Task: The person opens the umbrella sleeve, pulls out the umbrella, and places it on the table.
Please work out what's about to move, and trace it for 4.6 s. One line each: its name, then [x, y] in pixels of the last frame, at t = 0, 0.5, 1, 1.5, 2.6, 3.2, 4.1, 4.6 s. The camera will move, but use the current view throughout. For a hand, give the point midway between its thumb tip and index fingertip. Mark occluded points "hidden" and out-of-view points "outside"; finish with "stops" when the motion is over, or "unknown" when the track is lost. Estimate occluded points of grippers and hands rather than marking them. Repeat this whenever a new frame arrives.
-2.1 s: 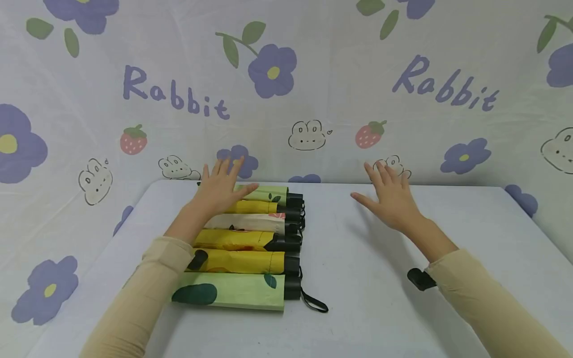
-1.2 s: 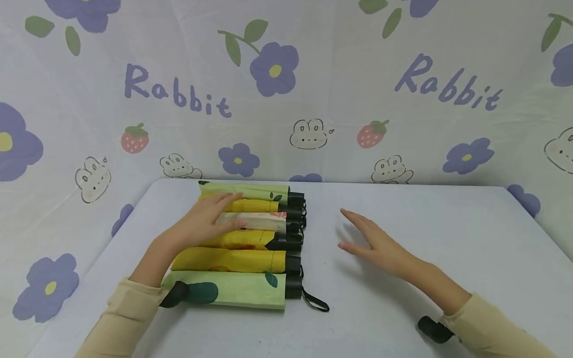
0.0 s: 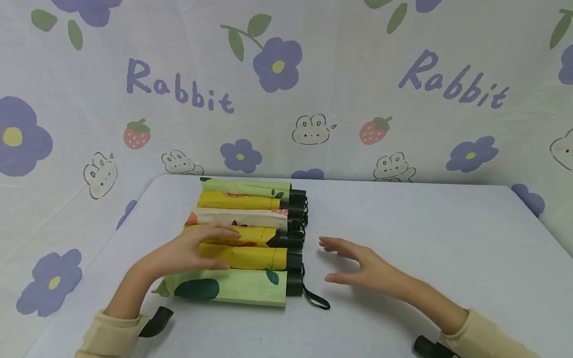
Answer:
left hand: [245, 246] [240, 257] [238, 264] [237, 268] [236, 273] stops
right hand: [324, 250] [318, 260] [312, 268] [307, 270] [298, 276] [298, 278] [303, 278] [311, 272]

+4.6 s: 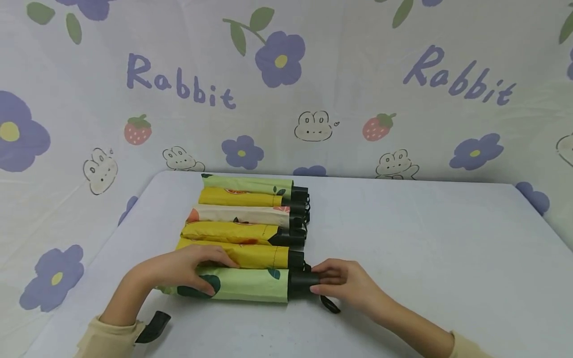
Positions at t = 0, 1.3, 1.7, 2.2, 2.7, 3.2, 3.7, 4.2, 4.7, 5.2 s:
black and yellow folded umbrella: [302, 284] [319, 283] [328, 283] [338, 283] [350, 283] [362, 286] [379, 286] [398, 281] stops
right hand: [313, 269] [345, 267] [360, 263] [376, 264] [396, 263] [419, 266] [439, 265] [456, 264] stops

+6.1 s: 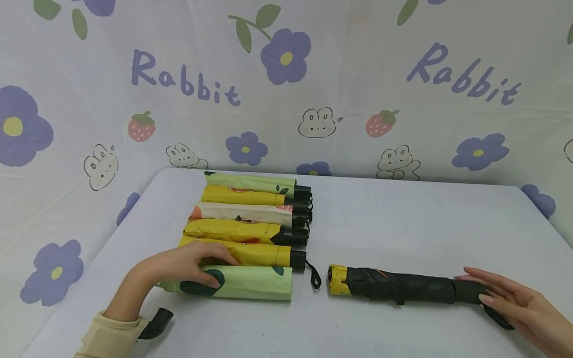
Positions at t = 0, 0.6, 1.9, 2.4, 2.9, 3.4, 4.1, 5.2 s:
right hand: [459, 271] [457, 271] [451, 254] [438, 240] [411, 233] [379, 227] [346, 233] [313, 242]

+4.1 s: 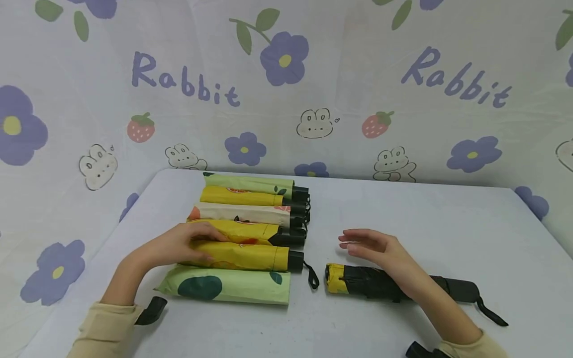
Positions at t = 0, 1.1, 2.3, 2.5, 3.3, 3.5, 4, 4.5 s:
black and yellow folded umbrella: [295, 261] [295, 261] [295, 259] [296, 259] [296, 260] [297, 260] [298, 258] [305, 253]
right hand: [344, 234] [310, 243] [295, 249] [296, 252] [297, 253] [298, 252] [300, 250] [309, 244]

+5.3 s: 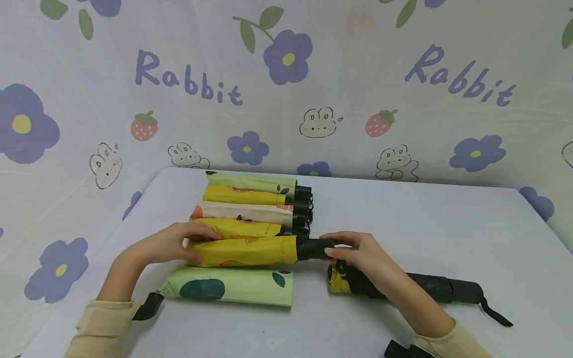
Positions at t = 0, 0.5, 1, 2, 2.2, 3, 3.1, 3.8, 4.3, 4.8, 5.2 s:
black and yellow folded umbrella: [315, 249] [321, 248] [323, 246] [331, 245] [335, 244] [346, 243] [348, 243] [365, 242] [378, 243] [396, 246] [399, 251]
right hand: [324, 237] [330, 235] [332, 233] [350, 230] [355, 229] [373, 226] [377, 225] [410, 224] [433, 229] [454, 234] [454, 238]

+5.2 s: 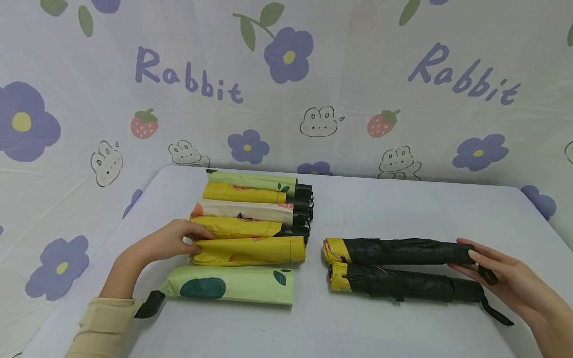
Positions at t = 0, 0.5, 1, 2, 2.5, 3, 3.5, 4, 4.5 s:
left hand: [221, 240] [221, 240] [220, 240] [224, 242] [227, 237] [219, 215] [219, 207] [226, 217] [226, 219]
right hand: [453, 240] [452, 246] [450, 253] [449, 249] [450, 247] [450, 244] [450, 243] [447, 240] [419, 221]

